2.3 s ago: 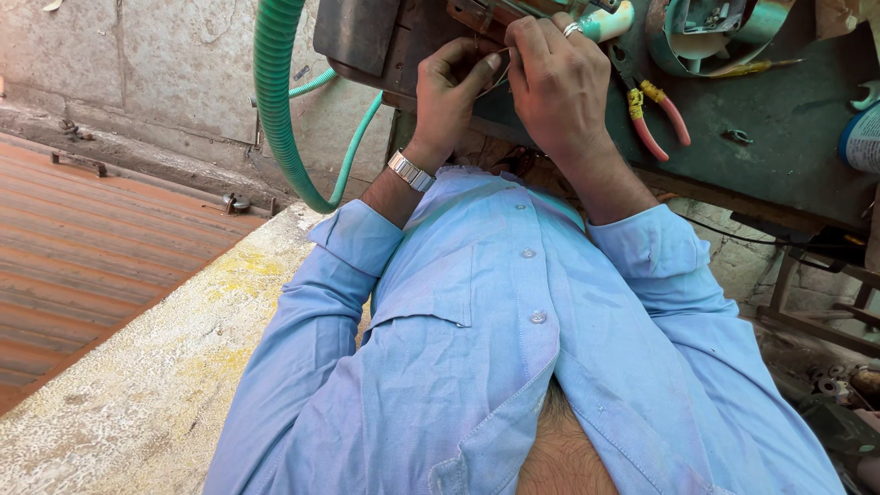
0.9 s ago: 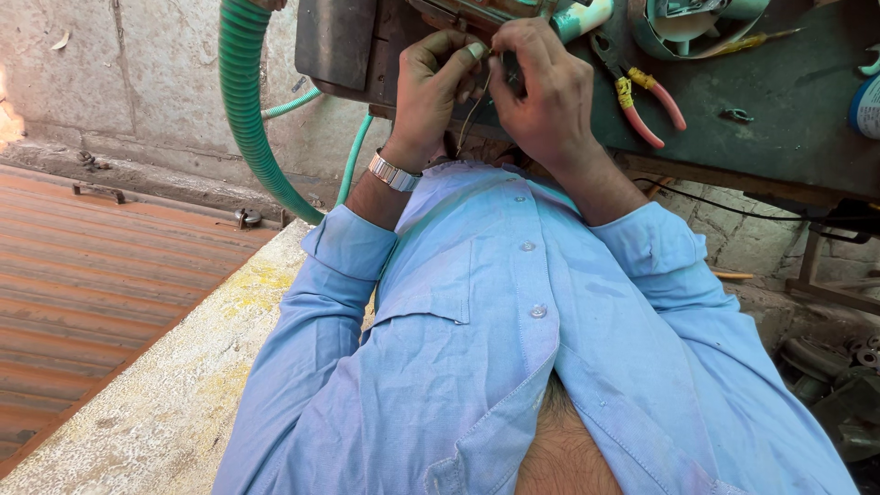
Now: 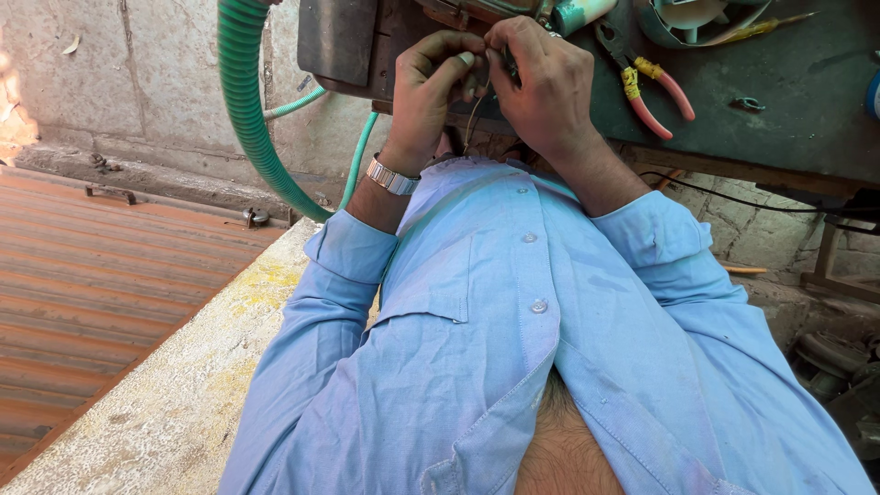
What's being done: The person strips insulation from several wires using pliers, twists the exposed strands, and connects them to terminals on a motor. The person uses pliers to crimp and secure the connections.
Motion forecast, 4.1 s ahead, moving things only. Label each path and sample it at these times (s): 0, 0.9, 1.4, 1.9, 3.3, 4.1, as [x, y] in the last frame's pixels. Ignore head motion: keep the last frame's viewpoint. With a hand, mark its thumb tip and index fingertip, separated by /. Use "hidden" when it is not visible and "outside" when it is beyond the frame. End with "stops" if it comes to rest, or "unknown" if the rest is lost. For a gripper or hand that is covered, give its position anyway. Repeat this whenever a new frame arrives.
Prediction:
bunch of thin coloured motor wires: [485, 77] [500, 63] [498, 69] [495, 71] [476, 63] [494, 49]
left hand: [467, 54]/[480, 45] [476, 63]/[480, 44] [487, 52]/[487, 27] [480, 63]/[507, 7] [453, 61]/[436, 65] [502, 87]/[507, 68]
right hand: [489, 48]/[498, 39] [511, 50]/[514, 46] [512, 58]/[516, 52] [501, 74]/[501, 67] [526, 72]/[521, 64] [519, 80]/[521, 82]

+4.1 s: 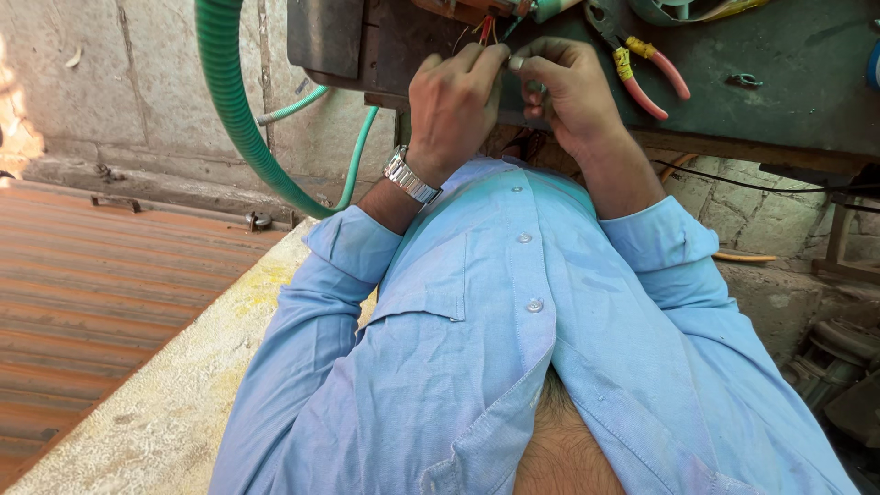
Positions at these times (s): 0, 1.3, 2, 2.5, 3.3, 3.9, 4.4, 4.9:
bunch of thin coloured motor wires: [490, 34] [489, 33] [458, 65] [473, 54] [485, 45] stops
left hand: [498, 73]/[503, 53] [491, 77]/[494, 54] [444, 40]/[442, 34] [462, 36]/[469, 22] [478, 40]/[476, 23] [480, 40]/[478, 27] [488, 42]/[488, 22] [482, 34]/[485, 19]
right hand: [516, 65]/[518, 68] [520, 59]/[517, 63] [464, 34]/[466, 18] [480, 40]/[486, 34] [499, 43]/[497, 33] [497, 41]/[501, 30] [497, 36]/[501, 39] [498, 42]/[499, 41]

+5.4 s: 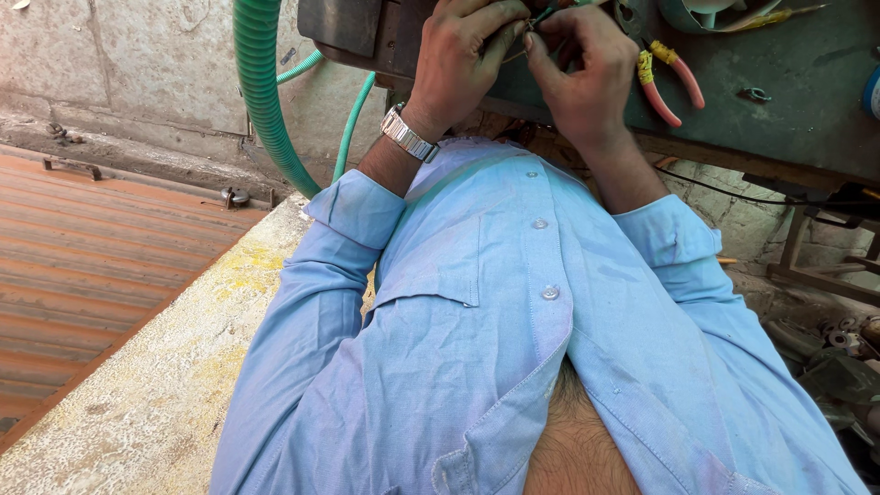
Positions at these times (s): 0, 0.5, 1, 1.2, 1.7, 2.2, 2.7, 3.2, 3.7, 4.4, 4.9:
right hand: [531, 36]/[544, 30] [539, 27]/[541, 21] [540, 28]/[535, 38] [537, 34]/[534, 44] [523, 36]/[534, 31] [533, 28]/[545, 14] [545, 19]/[543, 1] [546, 16]/[545, 3] [537, 26]/[529, 35] [541, 26]/[548, 22] [541, 30]/[532, 41]

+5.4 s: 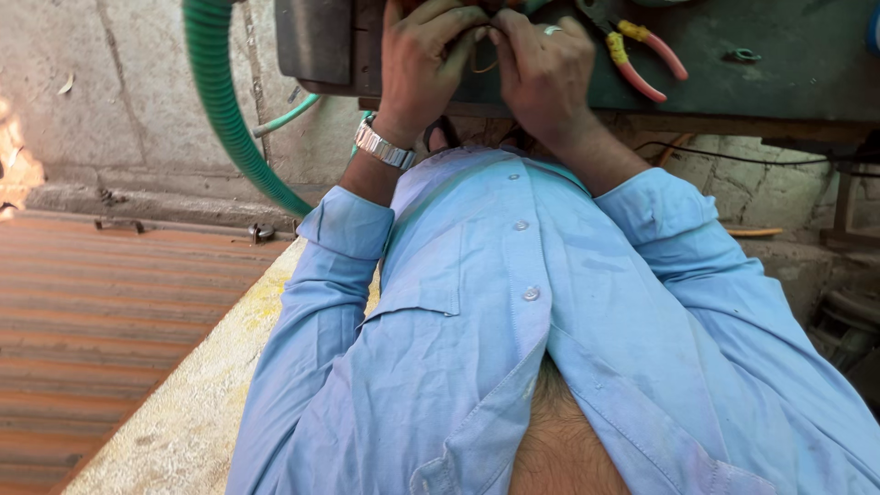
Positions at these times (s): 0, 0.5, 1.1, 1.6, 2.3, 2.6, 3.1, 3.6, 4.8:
red and yellow handled pliers: [624, 40] [621, 42] [605, 81] [585, 40] [565, 74] [556, 92] [577, 26] stops
right hand: [492, 32]/[496, 22] [605, 72]/[641, 33] [589, 91]/[576, 88] [594, 59]/[579, 4] [543, 92]/[568, 78] [546, 91]/[544, 121] [602, 36]/outside [580, 37]/outside [598, 39]/outside

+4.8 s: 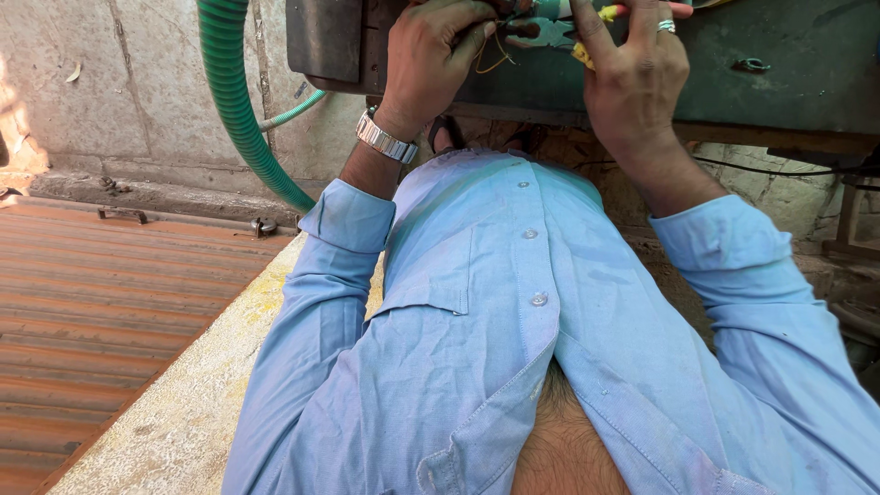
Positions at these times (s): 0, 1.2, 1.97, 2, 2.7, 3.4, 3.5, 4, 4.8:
red and yellow handled pliers: [588, 33] [567, 86] [585, 41] [586, 41] [584, 43] [629, 63] [629, 67] [671, 63] [661, 59]
left hand: [492, 27]/[490, 17] [503, 37]/[502, 23] [501, 32]/[497, 21] [500, 32]/[497, 21] [502, 32]/[500, 21] [455, 32]/outside [416, 18]/outside [438, 100]/[437, 89] [459, 114]/[461, 105]
right hand: [610, 43]/outside [553, 92]/[562, 115] [588, 49]/outside [586, 51]/outside [582, 47]/[593, 13] [609, 83]/[619, 46] [623, 95]/[634, 53] [657, 82]/[664, 52] [504, 70]/[513, 55]

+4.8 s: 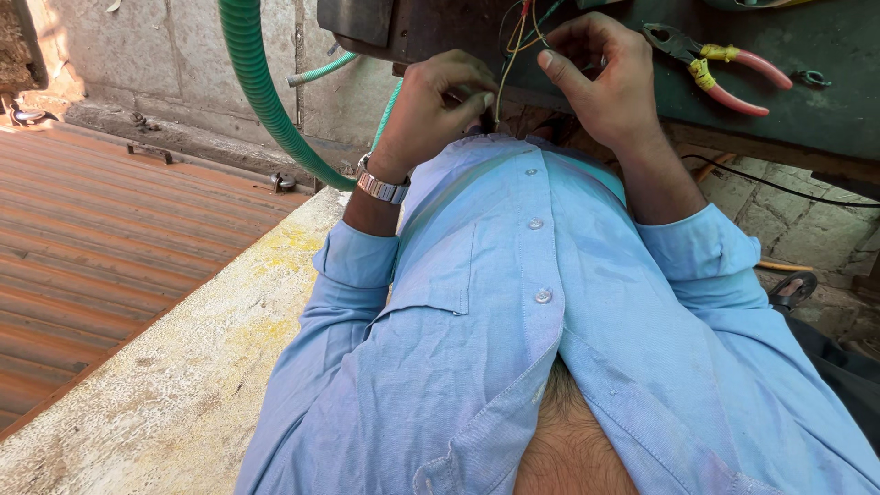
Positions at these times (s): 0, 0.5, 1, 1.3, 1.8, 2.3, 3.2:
red and yellow handled pliers: [707, 62] [707, 62] [707, 62] [707, 62] [707, 62] [707, 62] [759, 33]
left hand: [490, 98]/[493, 89] [498, 75]/[478, 65] [429, 30]/[428, 29] [468, 55]/[450, 52] [487, 70]/[446, 75] [515, 5]/outside [501, 36]/[493, 45]
right hand: [542, 55]/[553, 40] [561, 30]/[560, 40] [626, 44]/[628, 64] [627, 63]/[632, 91] [637, 68]/[639, 96] [641, 73]/[645, 101] [745, 61]/[783, 18]

